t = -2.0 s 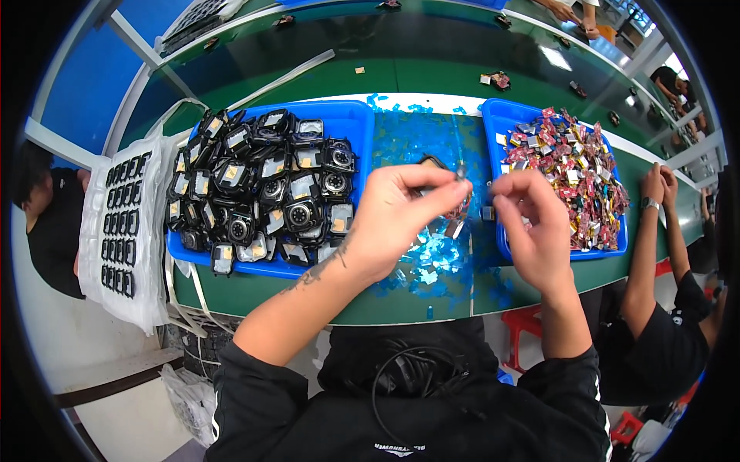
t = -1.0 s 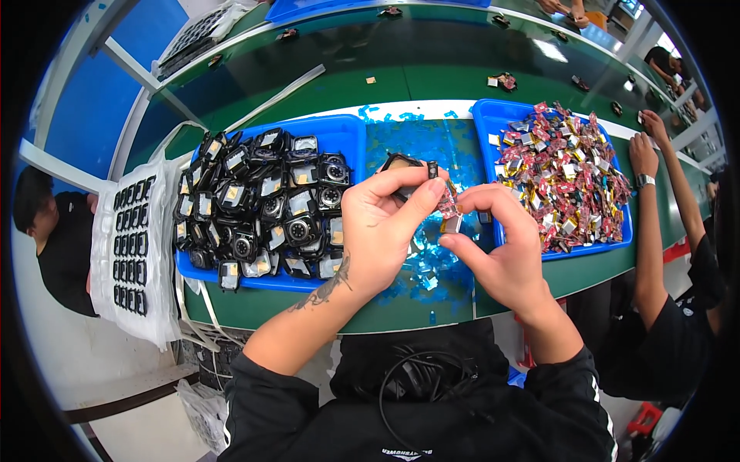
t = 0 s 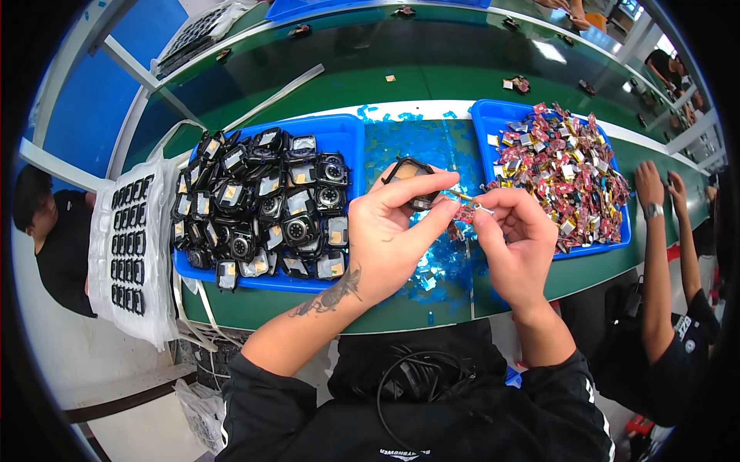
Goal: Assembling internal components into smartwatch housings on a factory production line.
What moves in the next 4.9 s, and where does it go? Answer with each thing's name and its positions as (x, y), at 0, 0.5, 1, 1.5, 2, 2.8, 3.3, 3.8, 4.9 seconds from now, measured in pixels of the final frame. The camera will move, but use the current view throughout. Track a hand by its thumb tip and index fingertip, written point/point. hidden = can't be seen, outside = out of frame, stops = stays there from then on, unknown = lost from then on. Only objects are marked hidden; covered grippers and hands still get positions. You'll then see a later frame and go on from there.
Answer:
black smartwatch housing: (410, 181) (412, 181) (416, 187) (419, 183) (425, 185) (439, 179) (441, 203) (467, 190) (457, 181)
red circuit board with battery: hidden hidden hidden hidden (487, 207) (479, 228) (450, 229) (464, 219) (458, 214)
left hand: (452, 210)/(452, 177) (451, 212)/(452, 179) (454, 215)/(460, 186) (454, 213)/(457, 178) (456, 215)/(457, 176) (443, 198)/(434, 154) (445, 205)/(447, 190) (457, 212)/(467, 178) (444, 188)/(443, 145)
right hand: (475, 216)/(480, 204) (477, 220)/(478, 208) (477, 217)/(477, 209) (567, 174)/(570, 155) (498, 211)/(496, 203) (485, 218)/(488, 200) (456, 225)/(459, 215) (470, 208)/(476, 202) (481, 228)/(493, 202)

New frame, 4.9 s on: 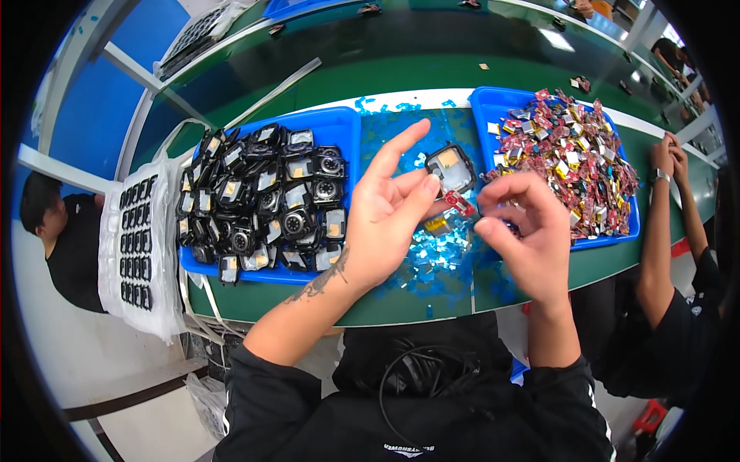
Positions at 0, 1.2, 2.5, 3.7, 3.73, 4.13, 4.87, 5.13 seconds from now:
black smartwatch housing: (451, 171) (469, 198) (455, 199) (408, 69) (434, 67) stops
red circuit board with battery: (452, 206) (472, 210) (458, 195) (408, 64) (433, 63) stops
left hand: (436, 179)/(436, 134) (464, 225)/(470, 201) (463, 219)/(465, 175) (487, 274)/(517, 289) (487, 276)/(517, 296) (460, 280)/(437, 308) (426, 177)/(434, 173) (432, 175)/(437, 169)
right hand: (477, 220)/(490, 193) (479, 227)/(493, 208) (473, 216)/(491, 174) (431, 76)/(443, 56) (422, 71)/(432, 52) (308, 159)/(309, 144) (538, 125)/(533, 110) (587, 131)/(586, 125)

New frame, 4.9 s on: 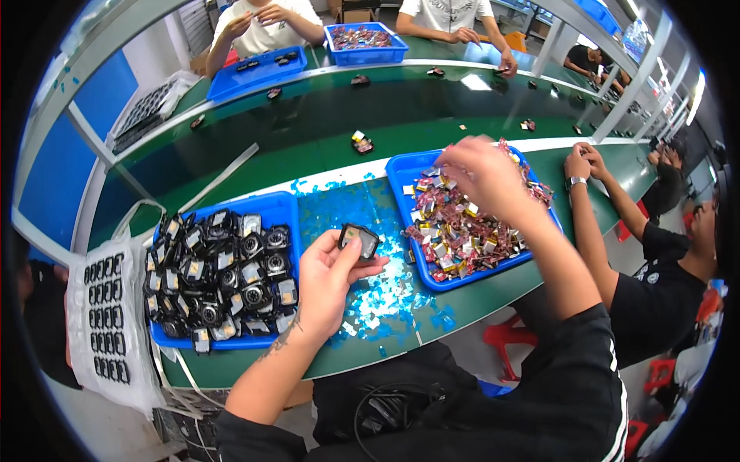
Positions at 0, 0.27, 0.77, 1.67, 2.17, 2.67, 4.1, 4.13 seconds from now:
black smartwatch housing: (360, 243) (355, 244) (373, 250) (352, 254) (347, 238) (381, 240) (393, 256) (392, 255)
red circuit board with battery: hidden hidden (429, 268) (388, 246) (417, 252) (385, 261) (407, 276) (405, 277)
left hand: (359, 240)/(365, 237) (363, 238)/(368, 232) (404, 274)/(409, 248) (389, 257)/(391, 254) (365, 248)/(352, 204) (385, 259)/(387, 223) (391, 276)/(405, 257) (392, 278)/(405, 260)
right hand: (449, 179)/(444, 167) (497, 171)/(495, 166) (436, 264)/(444, 251) (416, 256)/(409, 244) (419, 254)/(423, 240) (398, 252)/(397, 242) (419, 265)/(418, 261) (419, 264)/(418, 261)

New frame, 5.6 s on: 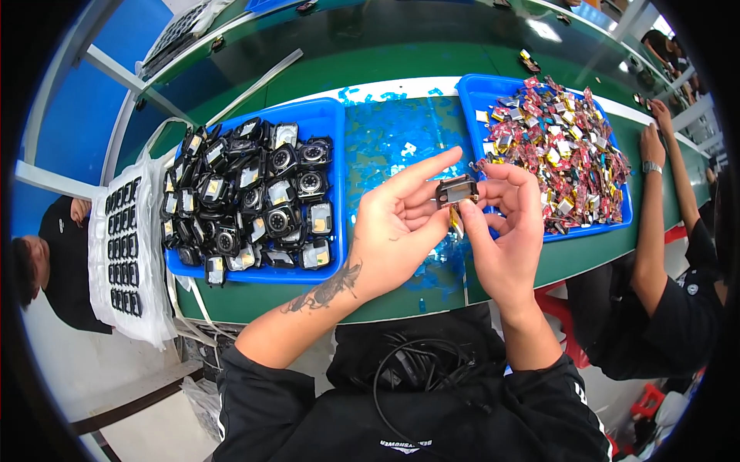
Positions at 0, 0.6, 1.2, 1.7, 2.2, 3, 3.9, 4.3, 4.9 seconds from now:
black smartwatch housing: (457, 192) (423, 54) (428, 36) stops
red circuit board with battery: (458, 210) (418, 46) (426, 31) stops
black smartwatch housing: hidden hidden hidden (342, 210) (407, 161) (396, 168) (409, 199) (406, 174) (450, 184)
red circuit board with battery: hidden hidden hidden hidden (558, 124) (489, 190) (455, 188) (485, 185) (461, 204)
left hand: (451, 211)/(457, 155) (409, 258)/(439, 245) unknown
right hand: (463, 204)/(488, 170) (433, 61)/(442, 41) (290, 181)/(276, 154) (364, 220)/(358, 207) (554, 124)/(555, 116) (518, 164)/(523, 161) (472, 196)/(458, 174) (506, 178)/(495, 172) (463, 202)/(462, 189)

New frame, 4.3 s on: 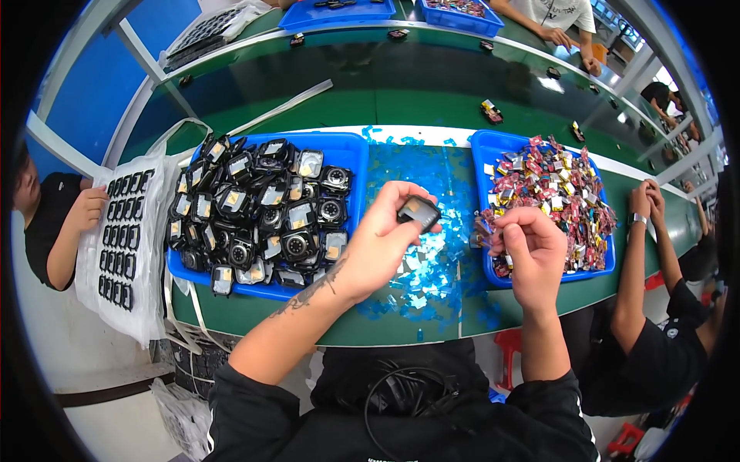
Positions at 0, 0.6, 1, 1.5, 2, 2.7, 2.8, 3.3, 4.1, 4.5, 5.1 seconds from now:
black smartwatch housing: (419, 215) (466, 231) (477, 232) (481, 235) (480, 223) (469, 240) (473, 240) (467, 240) (409, 157) (442, 100) (456, 101)
red circuit board with battery: (487, 231) (474, 250) (476, 258) (476, 260) (489, 247) (481, 257) (477, 250) (464, 243) (405, 156) (437, 96) (454, 97)
left hand: (425, 219)/(433, 198) (448, 246)/(456, 213) (450, 251)/(464, 215) (450, 257)/(466, 216) (444, 234)/(451, 188) (458, 264)/(460, 259) (457, 265)/(464, 253) (459, 264)/(462, 211) (367, 175)/(376, 134) (331, 197)/(343, 173) (402, 192)/(411, 174)
right hand: (505, 226)/(497, 220) (465, 244)/(467, 233) (468, 245)/(473, 236) (467, 248)/(475, 245) (468, 268)/(484, 235) (478, 269)/(483, 253) (473, 262)/(485, 241) (467, 251)/(487, 231) (454, 154)/(453, 123) (427, 113)/(442, 99) (580, 168)/(582, 164)

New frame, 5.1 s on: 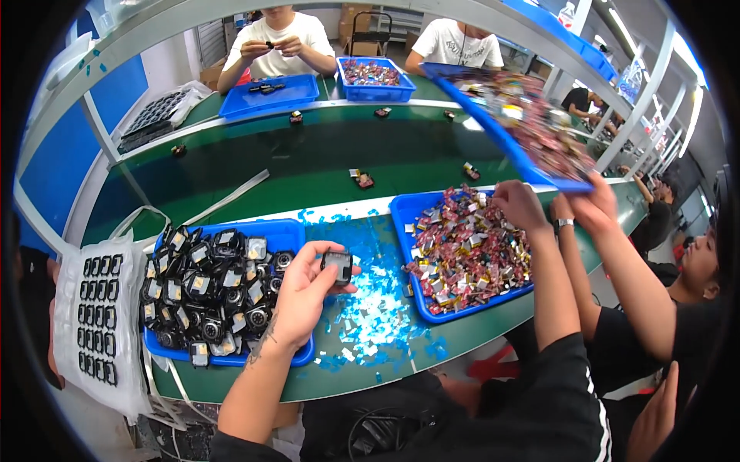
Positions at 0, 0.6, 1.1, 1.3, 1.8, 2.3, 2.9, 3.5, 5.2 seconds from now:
black smartwatch housing: (336, 268) (358, 267) (365, 277) (366, 275) (371, 283) (363, 277) (380, 279) (372, 263) (385, 282)
red circuit board with battery: hidden (392, 303) (391, 287) (390, 286) (395, 289) (386, 294) (396, 308) (390, 301) (400, 302)
left hand: (337, 263)/(342, 247) (388, 297)/(383, 276) (385, 297)/(383, 292) (383, 296)/(382, 288) (379, 300)/(383, 286) (377, 290)/(381, 281) (379, 300)/(358, 248) (360, 272)/(368, 252) (375, 305)/(396, 285)
right hand: (497, 203)/(498, 198) (410, 280)/(413, 273) (395, 280)/(391, 275) (396, 287)/(392, 283) (387, 282)/(385, 285) (390, 279)/(385, 272) (389, 286)/(380, 281) (390, 282)/(392, 274) (407, 300)/(403, 290)

